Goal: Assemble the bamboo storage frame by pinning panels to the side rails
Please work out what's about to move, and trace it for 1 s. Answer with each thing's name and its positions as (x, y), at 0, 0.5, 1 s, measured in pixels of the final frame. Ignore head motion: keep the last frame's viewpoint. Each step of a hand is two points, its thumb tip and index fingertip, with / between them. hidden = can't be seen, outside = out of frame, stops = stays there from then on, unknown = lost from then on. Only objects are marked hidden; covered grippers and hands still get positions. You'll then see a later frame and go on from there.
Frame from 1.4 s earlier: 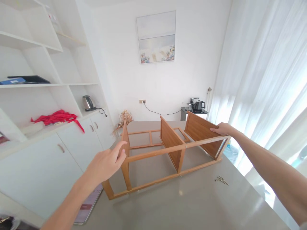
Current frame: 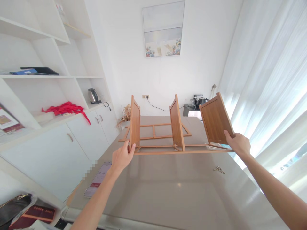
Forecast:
left hand: (134, 145)/(130, 143) (132, 146)/(129, 152) (132, 143)/(130, 147)
right hand: (226, 132)/(229, 139) (238, 137)/(243, 138) (176, 151)/(179, 148)

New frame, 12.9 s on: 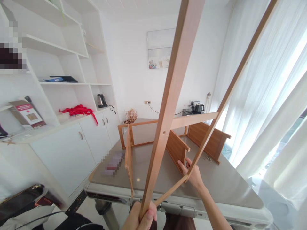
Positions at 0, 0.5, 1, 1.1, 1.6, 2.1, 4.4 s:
bamboo shelf assembly with three panels: (175, 147) (174, 148) (172, 144) (170, 141) (170, 141) (170, 141) (171, 146)
ladder-shaped bamboo side rail frame: (189, 119) (182, 132) (177, 130) (177, 130) (184, 134) (190, 137) (197, 178)
left hand: (152, 210)/(154, 221) (148, 209)/(151, 218) (151, 196)/(154, 209) (151, 194)/(155, 207) (152, 192)/(155, 203) (157, 195)/(164, 195) (181, 144)/(186, 144)
right hand: (180, 162)/(182, 165) (180, 164)/(185, 165) (183, 159)/(192, 162) (184, 158)/(193, 160) (202, 142)/(191, 147) (191, 136)/(196, 145) (220, 148)/(226, 153)

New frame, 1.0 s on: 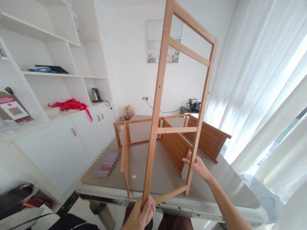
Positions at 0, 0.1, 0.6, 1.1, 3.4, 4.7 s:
ladder-shaped bamboo side rail frame: (177, 130) (177, 129) (185, 133) (191, 137) (199, 181) (177, 158)
left hand: (149, 200)/(152, 212) (149, 198)/(153, 210) (151, 195)/(153, 206) (155, 198)/(162, 197) (182, 145)/(186, 144) (179, 150)/(179, 136)
right hand: (183, 159)/(192, 162) (184, 159)/(193, 161) (204, 143)/(191, 147) (193, 136)/(197, 145) (224, 150)/(230, 155) (185, 141)/(188, 144)

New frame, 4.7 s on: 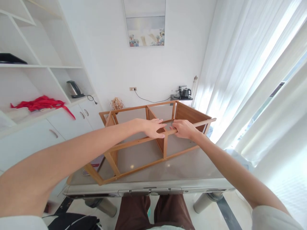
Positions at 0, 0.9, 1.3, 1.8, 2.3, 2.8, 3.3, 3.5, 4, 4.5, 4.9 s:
bamboo shelf assembly with three panels: (156, 132) (155, 123) (155, 121) (153, 121) (153, 120) (151, 120) (151, 120) (151, 120) (152, 119) stops
ladder-shaped bamboo side rail frame: (166, 146) (165, 148) (165, 149) (164, 141) (167, 137) (162, 140) (162, 140) (163, 139) (166, 135) (165, 138) (164, 140)
small dark metal screw: hidden hidden hidden hidden hidden hidden (187, 140) (185, 134) (181, 121) (182, 126) hidden
right hand: (172, 129)/(176, 131) (202, 141)/(206, 141) (198, 143)/(200, 143) (198, 142)/(200, 145) (197, 142)/(199, 143) (210, 144)/(209, 143) (182, 132)/(183, 131) (180, 127)/(179, 127) (173, 116)/(173, 115) (176, 122)/(173, 121) (176, 132)/(172, 131)

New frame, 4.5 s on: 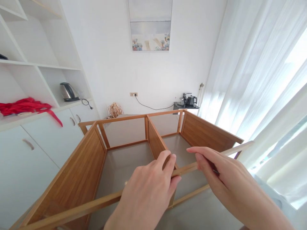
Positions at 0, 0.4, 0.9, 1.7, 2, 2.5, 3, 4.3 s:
ladder-shaped bamboo side rail frame: (175, 185) (174, 190) (171, 190) (174, 192) (173, 191) (174, 190) stops
small dark metal screw: (214, 169) hidden hidden (220, 192) (225, 190) (234, 186) (245, 181) hidden
right hand: (200, 158)/(190, 152) (195, 172)/(187, 166) (195, 174)/(193, 174) (198, 179)/(185, 174) (194, 177)/(184, 170) (195, 174)/(190, 173) (216, 172)/(214, 168) (194, 177)/(198, 171)

